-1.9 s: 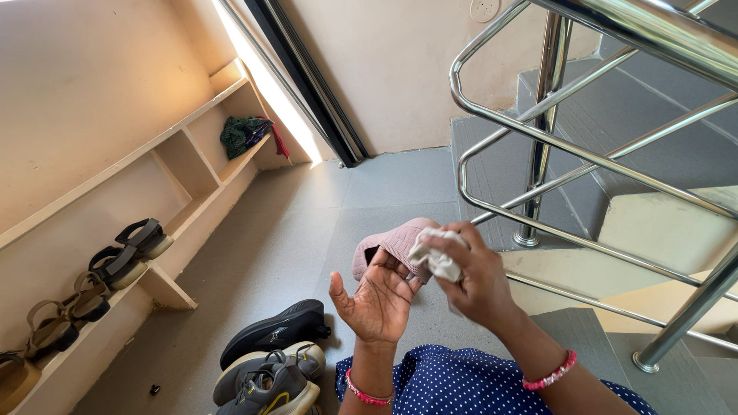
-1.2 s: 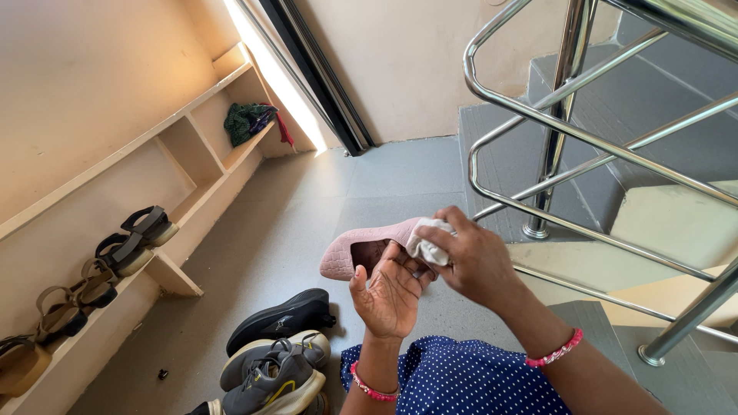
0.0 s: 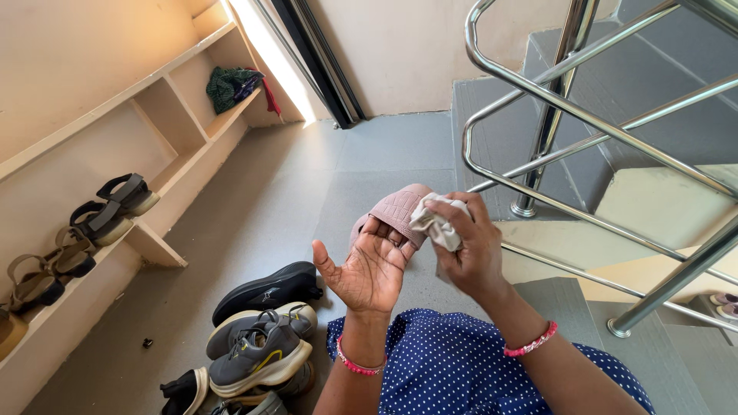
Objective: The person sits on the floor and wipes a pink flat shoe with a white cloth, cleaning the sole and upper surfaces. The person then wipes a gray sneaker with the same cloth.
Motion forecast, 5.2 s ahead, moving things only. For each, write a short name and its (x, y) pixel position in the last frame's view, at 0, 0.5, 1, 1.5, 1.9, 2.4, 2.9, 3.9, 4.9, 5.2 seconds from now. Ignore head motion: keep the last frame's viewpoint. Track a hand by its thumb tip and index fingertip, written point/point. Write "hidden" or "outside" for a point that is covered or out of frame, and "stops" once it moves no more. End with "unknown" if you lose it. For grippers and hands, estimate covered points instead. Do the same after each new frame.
pink flat shoe: (395, 214) (401, 207) (400, 204) (407, 210) (414, 225) (423, 229) (428, 234) (434, 255) (456, 282) (445, 272)
white cloth: (438, 221) (430, 236) (425, 246) (442, 233) (451, 222) (468, 227) (468, 246) (461, 235) (433, 215) (440, 231)
left hand: (314, 242)/(389, 199) (309, 243)/(386, 196) (302, 242)/(380, 194) (316, 244)/(389, 201) (319, 246)/(400, 209) (325, 249)/(397, 222) (384, 236)/(420, 225) (339, 241)/(412, 218) (352, 244)/(431, 216) (338, 245)/(419, 209)
right hand: (429, 229)/(431, 203) (424, 242)/(420, 218) (418, 252)/(418, 230) (434, 242)/(438, 217) (449, 241)/(440, 207) (466, 229)/(461, 200) (460, 239)/(469, 218) (455, 245)/(458, 219) (428, 237)/(420, 202) (441, 254)/(426, 225)

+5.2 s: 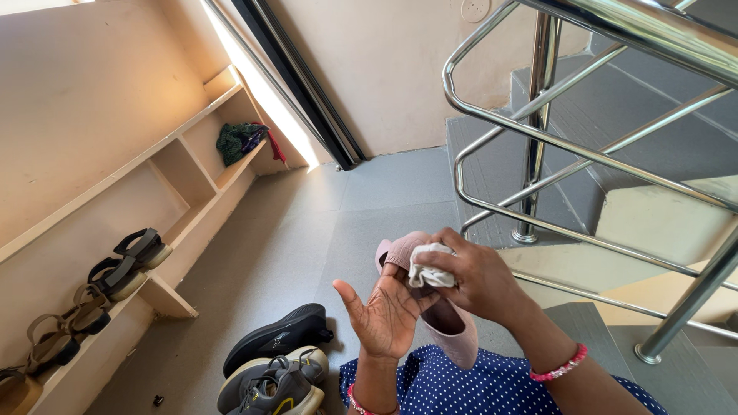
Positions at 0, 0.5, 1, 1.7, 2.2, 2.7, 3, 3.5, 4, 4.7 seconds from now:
pink flat shoe: (438, 305) (423, 270) (426, 274) (426, 275) (421, 270) (398, 266) (372, 284) (366, 294) (423, 265) (425, 263)
pink flat shoe: (383, 255) (383, 255) (383, 255) (383, 255) (383, 255) (383, 255) (383, 255) (383, 255) (383, 255) (394, 235)
white cloth: (431, 265) (438, 272) (461, 271) (462, 271) (463, 291) (463, 293) (458, 286) (459, 329) (459, 320) (437, 301)
left hand: (334, 286)/(410, 245) (313, 293)/(392, 239) (307, 296)/(386, 242) (303, 299)/(384, 242) (303, 295)/(379, 241) (287, 290)/(355, 241) (326, 266)/(354, 259) (399, 327)/(396, 325) (417, 303)/(426, 305) (414, 295)/(401, 283)
right hand: (434, 287)/(417, 260) (429, 296)/(423, 265) (452, 288)/(440, 260) (453, 289)/(445, 264) (465, 309)/(445, 287) (463, 309)/(445, 288) (455, 297)/(444, 278) (445, 303)/(446, 310) (444, 300)/(444, 294) (432, 303)/(429, 283)

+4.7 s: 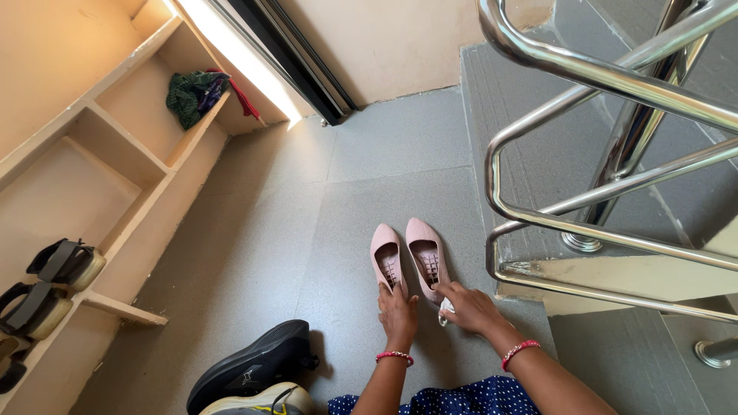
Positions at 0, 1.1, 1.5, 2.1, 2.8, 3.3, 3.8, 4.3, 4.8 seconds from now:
pink flat shoe: (428, 259) (464, 255) (462, 268) (447, 303) stops
pink flat shoe: (387, 259) (425, 296) stops
white cloth: (445, 310) (465, 305) (465, 306) (367, 370) outside outside outside outside outside
gray sneaker with yellow trim: outside outside outside outside outside outside outside (343, 378) (368, 362)
left hand: (415, 300)/(399, 284) (399, 337)/(402, 359) outside outside outside outside outside outside outside
right hand: (438, 313)/(434, 287) (462, 301)/(472, 271) (459, 306)/(471, 274) (351, 372)/(361, 321) outside outside (314, 409)/outside (401, 382)/(381, 369) outside/(387, 347)

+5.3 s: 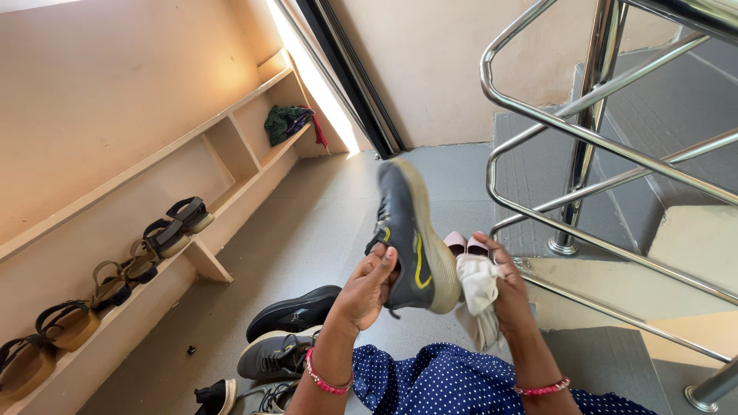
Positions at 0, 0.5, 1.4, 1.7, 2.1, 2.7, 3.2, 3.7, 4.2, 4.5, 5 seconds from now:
white cloth: (477, 293) (462, 280) (470, 261) (473, 257) (487, 257) (520, 254) (507, 261) (527, 272) (484, 277) (480, 266) (467, 267)
gray sneaker with yellow trim: (413, 240) (404, 258) (417, 238) (419, 226) (429, 212) (453, 205) (452, 201) (432, 214) (382, 221) (398, 226) (394, 232)
left hand: (388, 251)/(400, 243) (404, 262)/(395, 237) (429, 254)/(400, 225) (437, 249)/(397, 220) (457, 244)/(412, 207) (486, 241)/(435, 200) (481, 237)/(430, 196) (461, 247)/(423, 210) (415, 247)/(379, 225) (433, 257)/(403, 232) (442, 273)/(408, 244)
right hand: (473, 267)/(475, 234) (462, 272)/(470, 260) (462, 267)/(465, 250) (465, 266)/(470, 250) (481, 256)/(487, 242) (517, 241)/(527, 231) (499, 259)/(507, 246) (549, 244)/(523, 236) (490, 263)/(482, 244) (487, 248)/(484, 234) (496, 251)/(476, 228)

